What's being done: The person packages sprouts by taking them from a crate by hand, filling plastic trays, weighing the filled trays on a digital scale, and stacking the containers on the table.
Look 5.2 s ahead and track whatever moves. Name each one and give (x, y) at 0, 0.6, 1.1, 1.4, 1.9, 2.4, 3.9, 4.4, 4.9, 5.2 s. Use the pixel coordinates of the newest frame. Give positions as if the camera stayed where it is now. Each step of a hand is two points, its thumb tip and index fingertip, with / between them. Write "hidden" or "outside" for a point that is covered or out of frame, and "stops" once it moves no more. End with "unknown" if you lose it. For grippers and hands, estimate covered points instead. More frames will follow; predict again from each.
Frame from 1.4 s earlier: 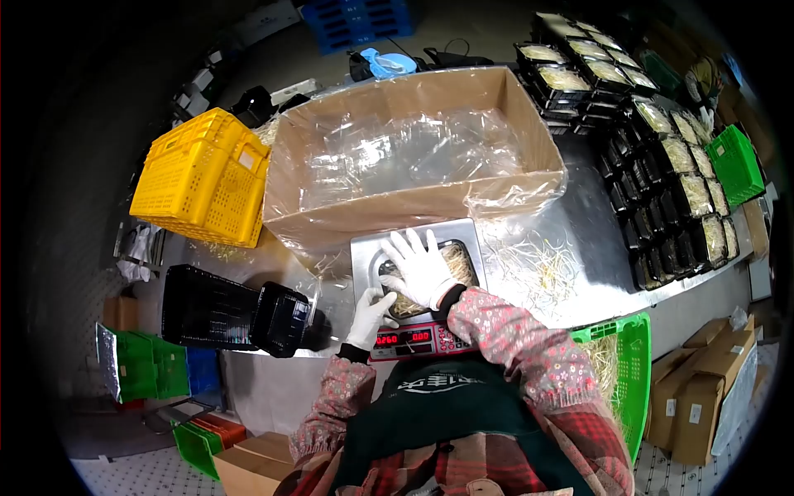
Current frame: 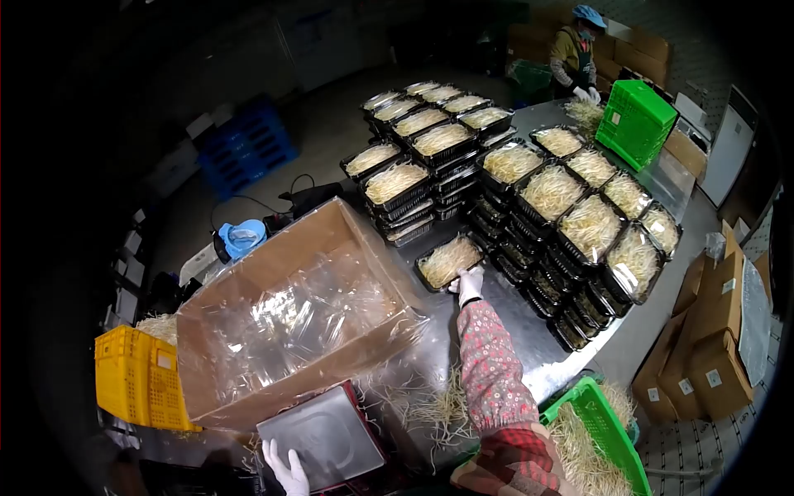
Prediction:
black plastic tray: (232, 492) (232, 492) (232, 492) (226, 489) (203, 439) (421, 395) (425, 401) stops
bunch of pale sprouts: hidden hidden hidden hidden hidden hidden (615, 487) (536, 469) (557, 495) (548, 487)
left hand: (291, 453)/(272, 440) (411, 449)/(410, 422) (222, 484)/(203, 482) (241, 494)/(240, 492) (235, 470)/(228, 464) (421, 418)/(426, 401) (526, 480)/(531, 471) (539, 444)/(519, 428) (557, 483)/(559, 480) (537, 468)/(537, 462)
right hand: (459, 266)/(465, 268) (473, 305)/(474, 306) (414, 472)/(414, 456) (426, 460)/(428, 447) (415, 464)/(421, 452) outside outside/(626, 481) (563, 471)/(583, 466) outside/(579, 484) (576, 495)/(586, 486)

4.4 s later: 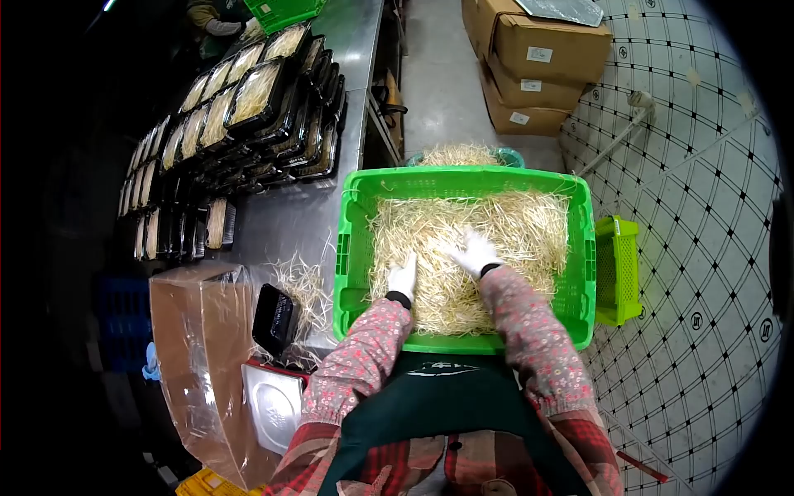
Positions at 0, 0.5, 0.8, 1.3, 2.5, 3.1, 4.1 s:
bunch of pale sprouts: (434, 270) (445, 274) (447, 274) (440, 266) (452, 274) (467, 267) (457, 280)
left hand: (411, 252)/(392, 258) (426, 266)/(435, 260) (412, 271)/(412, 266) (418, 258)/(421, 257) (441, 307)/(430, 250) (429, 295)/(425, 283) (447, 285)/(435, 260)
right hand: (445, 248)/(470, 226) (459, 260)/(453, 245) (486, 254)/(489, 236) (460, 251)/(462, 241) (464, 306)/(473, 248) (497, 249)/(499, 242) (482, 273)/(481, 263)

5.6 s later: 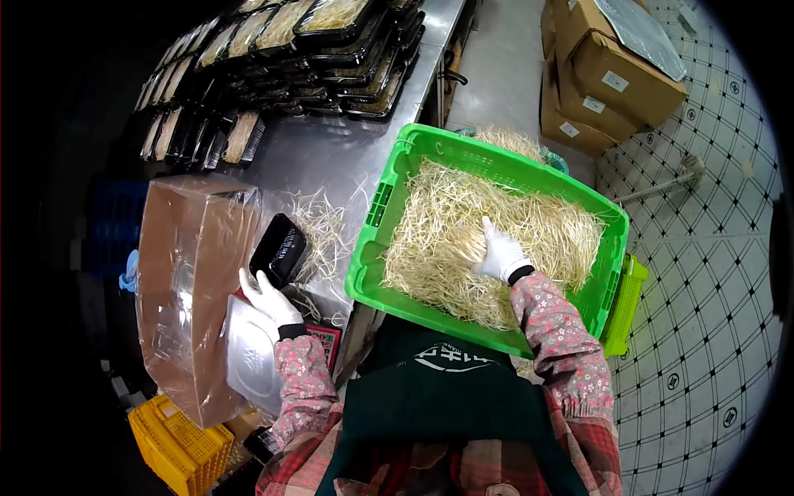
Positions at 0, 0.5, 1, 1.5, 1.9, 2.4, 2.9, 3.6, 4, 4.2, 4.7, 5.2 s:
black plastic tray: (279, 250) (278, 250) (272, 255) (220, 331) (234, 368) (233, 368) (233, 368) (233, 368) (233, 368) (233, 368) (237, 363) (223, 371)
bunch of pale sprouts: (469, 244) (462, 250) (463, 230) (210, 348) (217, 388) (218, 384) (219, 380) (219, 380) (219, 380) (219, 380) (232, 367) (218, 375)
left hand: (259, 272)/(244, 268) (268, 275)/(270, 280) (247, 281)/(243, 276) (225, 345)/(195, 338) (231, 383)/(209, 384) unknown
right hand: (473, 273)/(488, 219) (473, 279)/(481, 228) (471, 257)/(476, 202) (231, 334)/(213, 317) (246, 376)/(218, 368) (251, 345)/(225, 330) (218, 310)/(220, 302) (244, 347)/(211, 334) (204, 332)/(204, 325) (203, 372)/(195, 365) (235, 363)/(228, 351) (222, 373)/(222, 369)

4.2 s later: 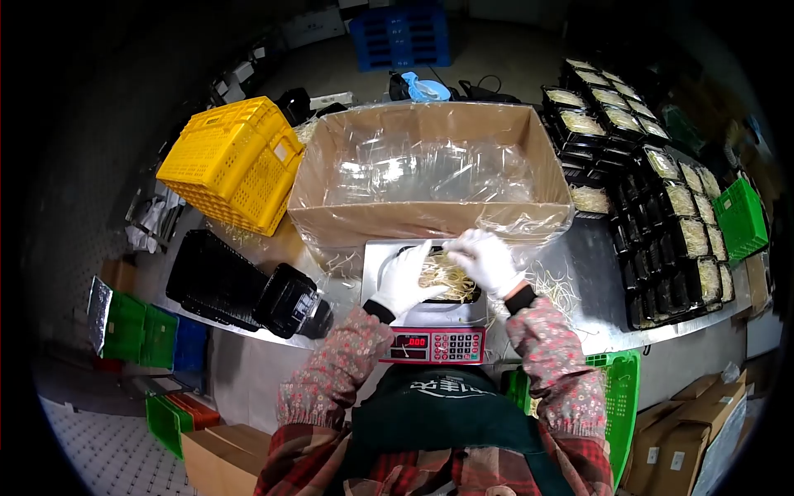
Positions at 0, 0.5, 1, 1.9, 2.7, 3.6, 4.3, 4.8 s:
black plastic tray: (438, 274) (438, 275) (439, 269) (401, 294) (432, 275) (443, 273) (437, 276) (437, 276)
bunch of pale sprouts: (443, 275) (438, 273) (443, 270) (414, 294) (441, 273) (461, 274) (433, 278) (433, 278)
left hand: (441, 288)/(426, 242) (431, 274)/(431, 260) (426, 266)/(426, 246) (413, 295)/(417, 276) (417, 280)/(426, 257) (447, 272)/(450, 254) (389, 273)/(385, 252) (398, 271)/(389, 243)
right hand: (454, 258)/(453, 242) (436, 271)/(439, 257) (467, 286)/(462, 279) (448, 248)/(452, 251) (477, 262)/(492, 231) (530, 311)/(536, 303) (438, 271)/(435, 256) (489, 270)/(491, 236)

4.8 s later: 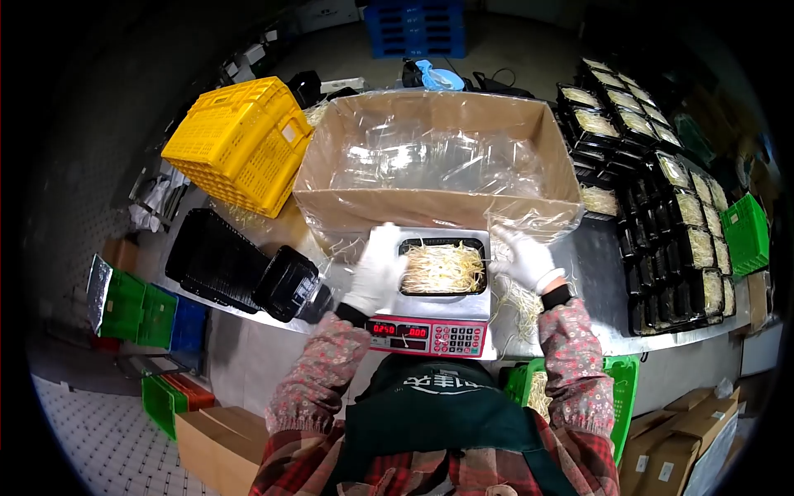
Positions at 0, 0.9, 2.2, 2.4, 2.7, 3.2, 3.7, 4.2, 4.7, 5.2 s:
clear plastic lid: hidden hidden (493, 158) (489, 155) (492, 148) (523, 171) (444, 252) (442, 265) (442, 275) (444, 277)
left hand: (402, 259)/(395, 230) (436, 266)/(436, 246) (461, 278)/(449, 240) (460, 275)/(449, 240) (459, 276)/(449, 240) (433, 273)/(422, 237) (403, 257)/(395, 227) (405, 244)/(402, 236) (408, 258)/(412, 251) (405, 266)/(408, 262)
right hand: (496, 263)/(500, 230) (457, 270)/(462, 239) (481, 152)/(498, 133) (477, 175)/(491, 154) (493, 150)/(494, 146) (538, 156)/(540, 142) (494, 236)/(486, 224) (476, 243)/(481, 239) (472, 245)/(470, 247) (470, 246)/(471, 249)

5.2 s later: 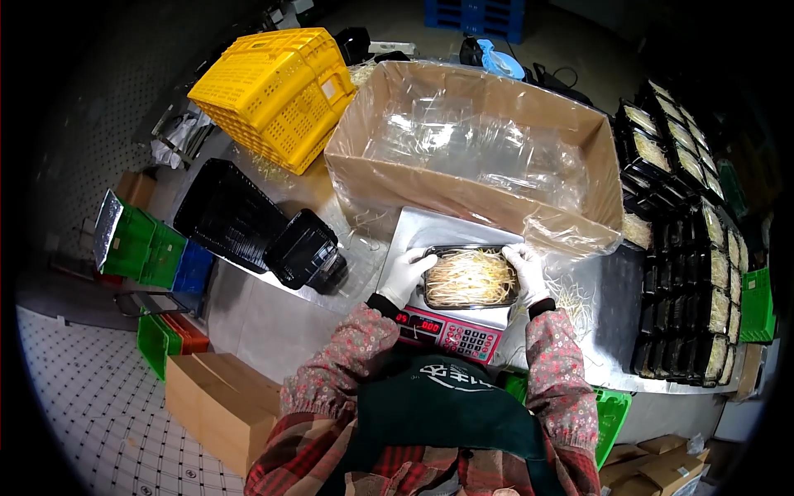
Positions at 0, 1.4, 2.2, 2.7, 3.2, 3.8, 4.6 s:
black plastic tray: (470, 278) (460, 270) (450, 271) (453, 270) (488, 286) (657, 244) (647, 219)
bunch of pale sprouts: (470, 278) (460, 271) (451, 271) (453, 270) (488, 286) (657, 244) (647, 219)
clear plastic lid: (470, 277) (460, 269) (451, 269) (453, 269) (489, 285) (658, 243) (648, 218)
left hand: (433, 257)/(436, 253) (419, 267)/(422, 267) (430, 225)/(421, 234) (433, 229)/(424, 236) (458, 279)/(456, 281) (533, 350)/(553, 331) (321, 267)/(303, 255)
right hand: (504, 250)/(505, 254) (526, 214)/(510, 225) (459, 214)/(468, 226) (482, 205)/(474, 224) (502, 305)/(509, 309) (654, 258)/(652, 267) (638, 276)/(633, 271)

